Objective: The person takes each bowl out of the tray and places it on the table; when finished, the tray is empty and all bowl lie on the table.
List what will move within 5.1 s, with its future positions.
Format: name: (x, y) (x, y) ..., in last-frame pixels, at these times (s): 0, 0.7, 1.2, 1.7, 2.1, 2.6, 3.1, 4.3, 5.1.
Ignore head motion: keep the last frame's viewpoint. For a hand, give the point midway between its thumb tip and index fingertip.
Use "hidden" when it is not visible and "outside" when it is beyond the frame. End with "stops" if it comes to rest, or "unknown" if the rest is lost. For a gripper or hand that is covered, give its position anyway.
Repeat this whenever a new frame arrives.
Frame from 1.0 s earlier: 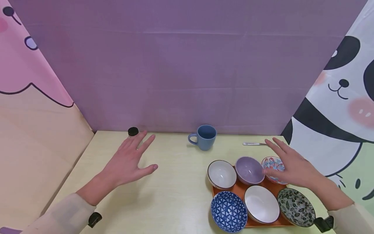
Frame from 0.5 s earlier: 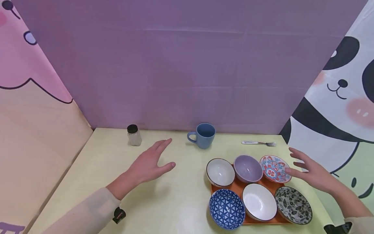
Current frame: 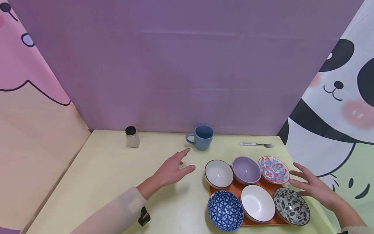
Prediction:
white bowl with brown rim: (219, 174) (219, 174) (219, 174) (219, 174) (219, 174) (217, 172) (205, 166) (164, 168) (182, 168)
purple bowl: (247, 170) (247, 170) (247, 170) (247, 170) (247, 170) (243, 170) (239, 170) (229, 171) (226, 170)
red and blue floral bowl: (273, 170) (273, 170) (273, 170) (273, 170) (273, 169) (270, 169) (266, 169) (257, 171) (254, 170)
left hand: (187, 156) (200, 165) (204, 168) (204, 168) (203, 168) (200, 165) (187, 161) (147, 165) (165, 165)
right hand: (283, 169) (279, 174) (279, 175) (280, 176) (280, 174) (277, 173) (272, 173) (267, 171) (268, 171)

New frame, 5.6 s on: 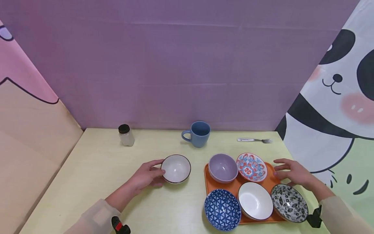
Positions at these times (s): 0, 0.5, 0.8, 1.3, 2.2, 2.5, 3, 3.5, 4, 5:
left hand: (160, 165) (161, 156) (170, 145) (192, 143) (206, 157) (208, 159) (208, 161) (208, 160) (208, 161) (203, 157)

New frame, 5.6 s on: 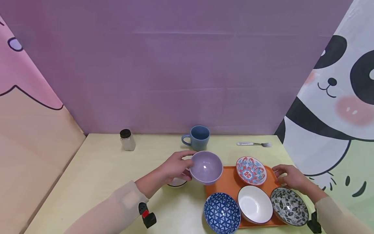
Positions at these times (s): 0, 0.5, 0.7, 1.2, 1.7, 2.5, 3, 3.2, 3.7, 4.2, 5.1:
purple bowl: (206, 168) (190, 165) (181, 163) (155, 161) (139, 167) (140, 174) stops
left hand: (190, 158) (174, 155) (165, 154) (139, 155) (124, 163) (124, 172) (124, 172) (124, 172) (124, 168) (149, 143) (209, 152)

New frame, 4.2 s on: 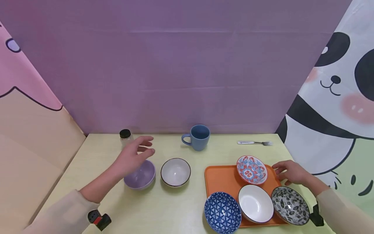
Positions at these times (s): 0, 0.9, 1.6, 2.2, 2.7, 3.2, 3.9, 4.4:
left hand: (149, 143) (209, 152) (227, 157) (232, 165) (234, 167) (234, 168) (232, 165) (228, 163)

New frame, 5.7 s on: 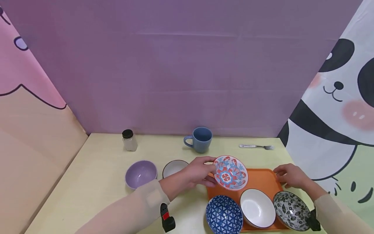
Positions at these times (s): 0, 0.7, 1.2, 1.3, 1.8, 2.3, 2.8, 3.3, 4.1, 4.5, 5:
red and blue floral bowl: (230, 173) (201, 162) (172, 162) (164, 161) (131, 161) (107, 165) (102, 175) (103, 179) stops
left hand: (211, 164) (182, 156) (153, 157) (146, 157) (113, 157) (91, 163) (85, 173) (87, 178) (87, 179) (83, 178) (89, 169)

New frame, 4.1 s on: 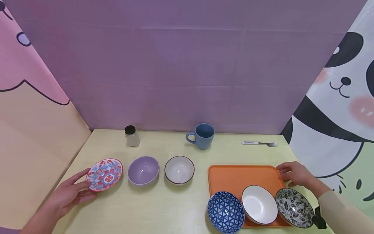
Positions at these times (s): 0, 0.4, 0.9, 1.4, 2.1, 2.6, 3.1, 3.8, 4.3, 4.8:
blue triangle-patterned bowl: (226, 212) (226, 212) (226, 212) (226, 212) (226, 212) (226, 212) (226, 212) (226, 212) (224, 213) (216, 208)
left hand: (90, 174) (86, 173) (92, 164) (136, 174) (179, 193) (197, 202) (206, 203) (209, 204) (206, 202) (197, 196)

